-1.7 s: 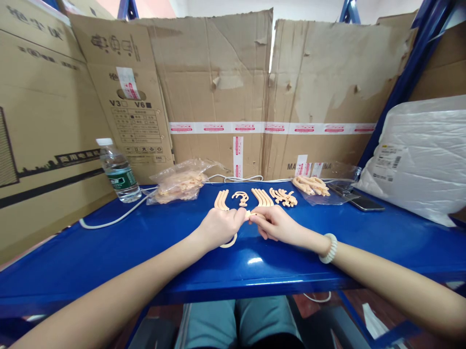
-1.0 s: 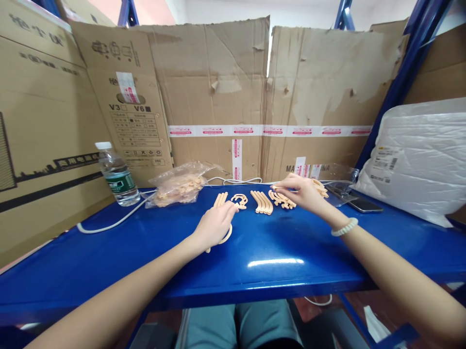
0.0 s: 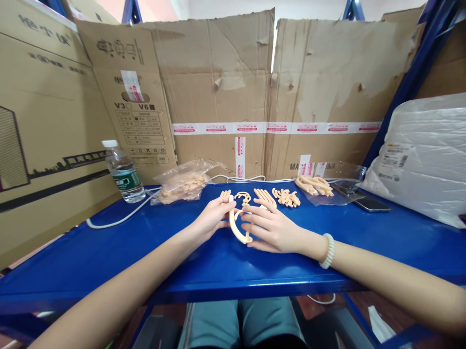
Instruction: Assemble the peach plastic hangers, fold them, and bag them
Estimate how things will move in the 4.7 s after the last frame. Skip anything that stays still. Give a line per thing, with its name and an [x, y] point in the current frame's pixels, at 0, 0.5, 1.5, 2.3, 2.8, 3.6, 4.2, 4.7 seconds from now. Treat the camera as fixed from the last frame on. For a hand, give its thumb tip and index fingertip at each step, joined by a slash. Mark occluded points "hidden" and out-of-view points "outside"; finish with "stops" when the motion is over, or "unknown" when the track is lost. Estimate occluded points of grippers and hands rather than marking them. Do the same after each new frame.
peach plastic hanger arm: [234, 225] [238, 216] [229, 198] [221, 201] [224, 201] [227, 197] stops
peach plastic hanger hook: [242, 214] [263, 204] [262, 204] [248, 202] stops
left hand: [239, 201]/[236, 203] [236, 198]/[235, 183] [247, 225]/[245, 231] [211, 208]/[219, 210] [221, 213]/[226, 205] [224, 215]/[227, 212] [228, 216]/[232, 206] [240, 226]/[235, 203]
right hand: [246, 245]/[241, 232] [253, 229]/[253, 228] [250, 234]/[257, 235] [252, 208]/[248, 206] [242, 222]/[234, 211] [233, 328]/[221, 312] [247, 208]/[242, 204] [277, 191]/[270, 182]

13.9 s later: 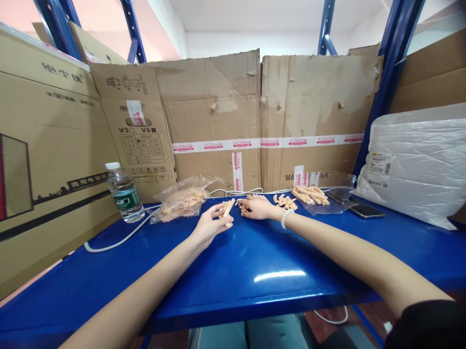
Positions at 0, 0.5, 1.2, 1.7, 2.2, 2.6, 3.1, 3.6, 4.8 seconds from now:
peach plastic hanger arm: [228, 210] [224, 201] [230, 214] [230, 212] [223, 223] [226, 227] [227, 226] [227, 226] [226, 219]
peach plastic hanger hook: [243, 207] [245, 205] [244, 213] [245, 206] [260, 208] [255, 212] [256, 211] [257, 212] [244, 211]
left hand: [232, 217]/[226, 204] [229, 213]/[230, 208] [249, 223]/[242, 222] [248, 222]/[242, 221] [250, 229]/[243, 227] [251, 230]/[244, 229] [252, 232]/[244, 232] [253, 233]/[243, 233] [252, 230]/[244, 228]
right hand: [242, 213]/[239, 204] [248, 201]/[244, 204] [250, 214]/[255, 210] [251, 213]/[248, 212] [252, 222]/[252, 218] [252, 227]/[251, 228] [248, 227]/[252, 225] [247, 228]/[252, 225] [262, 210]/[258, 207]

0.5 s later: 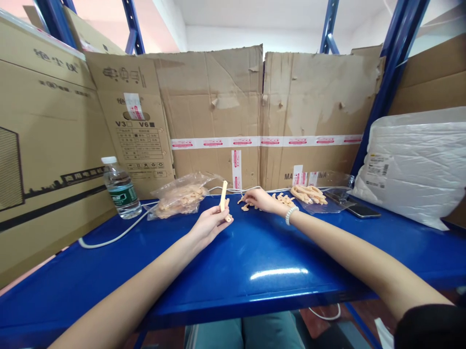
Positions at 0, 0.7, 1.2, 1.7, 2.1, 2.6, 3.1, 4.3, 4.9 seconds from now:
peach plastic hanger arm: [224, 199] [229, 211] [229, 210] [222, 220] [225, 224] [226, 223] [227, 223] [226, 216] [222, 215]
peach plastic hanger hook: [245, 203] [244, 211] [245, 204] [259, 206] [255, 210] [256, 209] [256, 210] [244, 209] [245, 205]
left hand: [228, 210]/[230, 206] [249, 221]/[242, 220] [248, 220]/[242, 219] [250, 227]/[242, 225] [250, 228]/[243, 227] [251, 230]/[243, 230] [253, 231]/[243, 231] [251, 228]/[243, 226] [247, 225]/[242, 221]
right hand: [247, 199]/[244, 202] [250, 212]/[254, 209] [251, 211]/[247, 210] [252, 220]/[252, 216] [252, 225]/[251, 226] [247, 225]/[251, 223] [246, 226]/[252, 223] [261, 208]/[257, 205] [260, 198]/[258, 200]

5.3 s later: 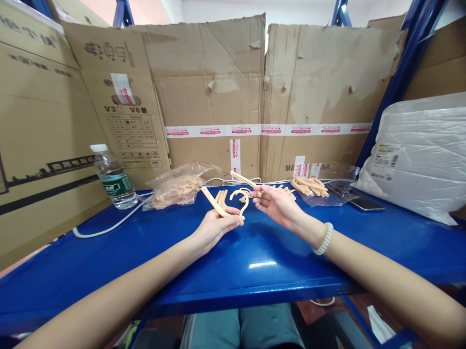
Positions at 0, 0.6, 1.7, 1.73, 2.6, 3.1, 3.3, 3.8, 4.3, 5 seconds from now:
peach plastic hanger arm: [217, 207] [220, 209] [221, 206] [221, 207] [220, 207] [204, 198] [205, 200] [230, 204] [231, 223] [228, 213]
peach plastic hanger hook: [244, 197] [240, 201] [232, 205] [232, 206] [237, 200] [225, 186] [228, 187] [247, 193] [249, 208] [247, 198]
peach plastic hanger arm: [248, 182] [258, 194] [253, 199] [253, 199] [259, 201] [246, 212] [251, 213] [267, 204] [267, 218] [265, 211]
left hand: [245, 218]/[238, 213] [248, 222]/[239, 214] [248, 226]/[235, 216] [247, 227]/[235, 216] [246, 224]/[235, 218] [222, 201]/[219, 198] [225, 204]/[222, 201] [220, 206]/[219, 202] [222, 225]/[223, 225] [219, 212]/[224, 214]
right hand: [260, 186]/[256, 188] [247, 208]/[247, 205] [248, 218]/[246, 210] [247, 219]/[246, 210] [241, 224]/[249, 214] [272, 198]/[269, 191] [255, 220]/[249, 205] [274, 209]/[269, 210] [278, 219]/[275, 218] [277, 210]/[274, 211]

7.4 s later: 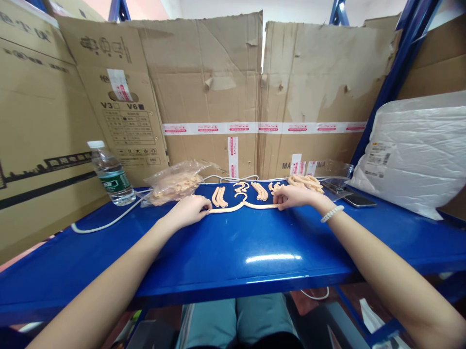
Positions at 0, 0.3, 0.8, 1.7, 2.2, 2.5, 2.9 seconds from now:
peach plastic hanger hook: [242, 184] [242, 184] [242, 184] [242, 184] [241, 183] [238, 184] [245, 168]
left hand: [207, 211]/[210, 212] [207, 211]/[210, 212] [207, 211]/[209, 212] [213, 201]/[219, 203] [211, 204]/[218, 205] [213, 204]/[218, 206] [209, 197]/[215, 200]
right hand: [281, 209]/[277, 207] [280, 206]/[276, 207] [282, 201]/[276, 207] [268, 189]/[266, 190] [250, 187]/[245, 188] [245, 187]/[244, 189] [254, 167]/[250, 168]

